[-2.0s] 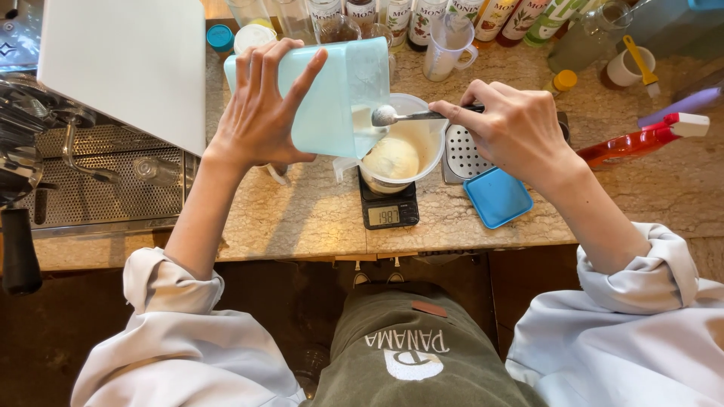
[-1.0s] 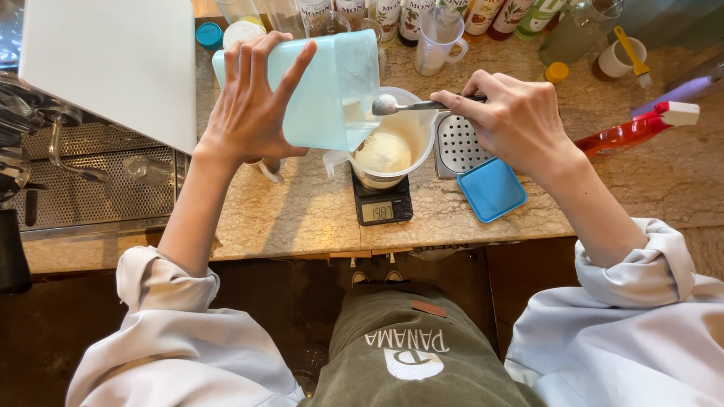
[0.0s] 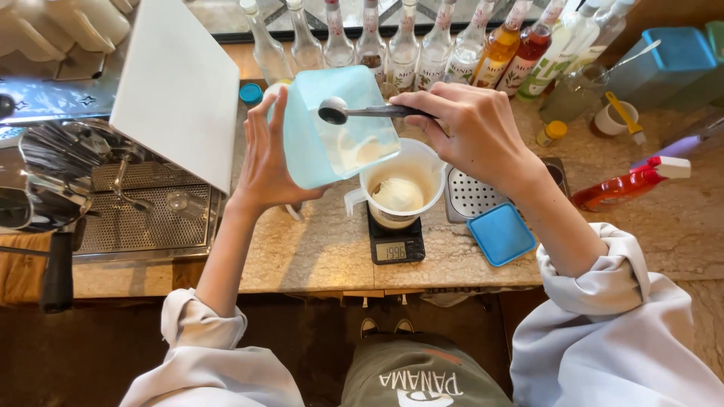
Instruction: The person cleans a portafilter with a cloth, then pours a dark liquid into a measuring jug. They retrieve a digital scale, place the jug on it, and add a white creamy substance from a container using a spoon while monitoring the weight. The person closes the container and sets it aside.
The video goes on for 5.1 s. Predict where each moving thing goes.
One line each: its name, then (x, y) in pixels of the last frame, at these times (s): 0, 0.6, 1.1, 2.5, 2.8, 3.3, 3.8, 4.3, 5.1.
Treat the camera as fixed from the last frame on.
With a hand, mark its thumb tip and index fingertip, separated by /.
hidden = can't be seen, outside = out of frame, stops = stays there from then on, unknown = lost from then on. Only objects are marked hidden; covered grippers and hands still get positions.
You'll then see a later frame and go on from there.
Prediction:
light blue translucent container of white powder: (334, 127) (273, 175) (386, 271) (669, 254) (670, 239) (670, 239) (670, 239) (667, 243) (695, 241)
black measuring spoon: (371, 112) (312, 138) (405, 252) (701, 255) (701, 255) (701, 255) (701, 255) hidden hidden
square blue lid: (501, 235) (501, 235) (501, 235) (501, 235) (498, 232) (485, 240) (664, 266) (703, 235) (711, 235)
left hand: (334, 184)/(282, 92) (286, 230)/(191, 153) (386, 338)/(311, 243) (635, 294)/(636, 228) (500, 251)/(491, 244) (476, 242)/(455, 225) (621, 267)/(631, 271) (663, 248)/(688, 244) (669, 209)/(653, 209)
right hand: (406, 117)/(398, 103) (357, 147)/(345, 132) (459, 269)/(443, 254) (720, 254)/(717, 258) outside (494, 247)/(513, 232) (705, 268)/(688, 253) outside outside

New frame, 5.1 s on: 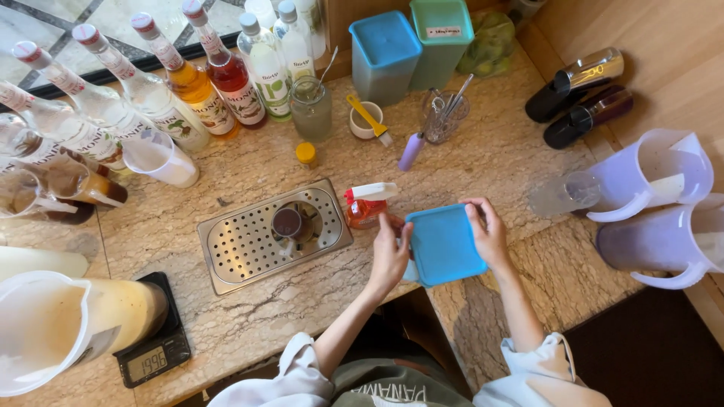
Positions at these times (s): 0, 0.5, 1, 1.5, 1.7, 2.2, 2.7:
light blue translucent container of white powder: (441, 246) (452, 238) (453, 252) (485, 241) (534, 208) (571, 136) outside
square blue lid: (446, 242) (461, 234) (459, 250) (500, 239) (553, 206) (605, 137) outside
blue-lidded container of dark powder: (384, 58) (384, 58) (389, 63) (387, 66) (380, 69) (392, 23) outside
left hand: (408, 224)/(399, 225) (422, 80)/(396, 71) (394, 90)/(386, 23) (391, 89)/(378, 31) (389, 89)/(370, 34) (403, 48)/outside (354, 13)/outside
right hand: (468, 206)/(463, 202) (490, 243)/(523, 211) (421, 272)/(491, 262) (459, 262)/(521, 257) (497, 238)/(574, 233) (530, 180)/(627, 169) (538, 34)/outside

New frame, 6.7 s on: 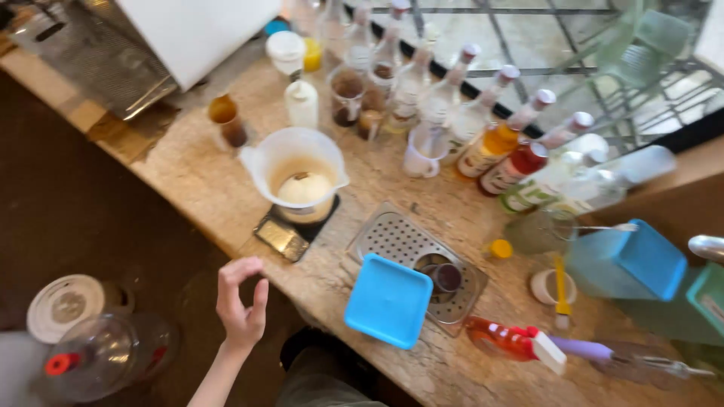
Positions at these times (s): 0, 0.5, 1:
large clear plastic measuring jug: (299, 175) (309, 182) (321, 198)
left hand: (261, 280)/(255, 268) (254, 146)/(276, 161) (278, 155)/(272, 183)

